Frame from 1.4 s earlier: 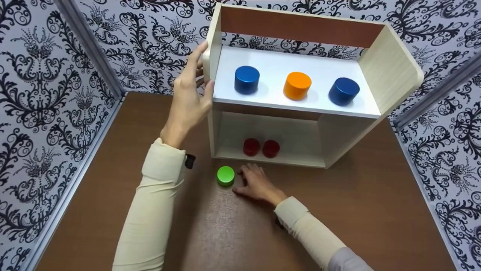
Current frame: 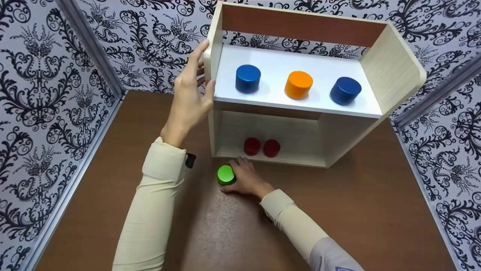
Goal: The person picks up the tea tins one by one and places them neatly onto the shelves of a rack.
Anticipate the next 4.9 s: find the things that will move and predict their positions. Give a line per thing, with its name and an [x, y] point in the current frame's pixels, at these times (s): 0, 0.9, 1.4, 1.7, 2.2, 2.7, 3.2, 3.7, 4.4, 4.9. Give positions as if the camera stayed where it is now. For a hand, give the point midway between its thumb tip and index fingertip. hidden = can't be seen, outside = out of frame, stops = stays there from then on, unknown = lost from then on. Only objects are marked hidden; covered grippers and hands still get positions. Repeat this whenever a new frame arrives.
green cylindrical tea tin: [226, 175] [227, 175] [233, 180] [243, 180] [267, 175] [285, 168] [295, 159] [294, 152] stops
right hand: [225, 179] [225, 179] [232, 183] [242, 183] [264, 178] [281, 172] [292, 162] [293, 154] stops

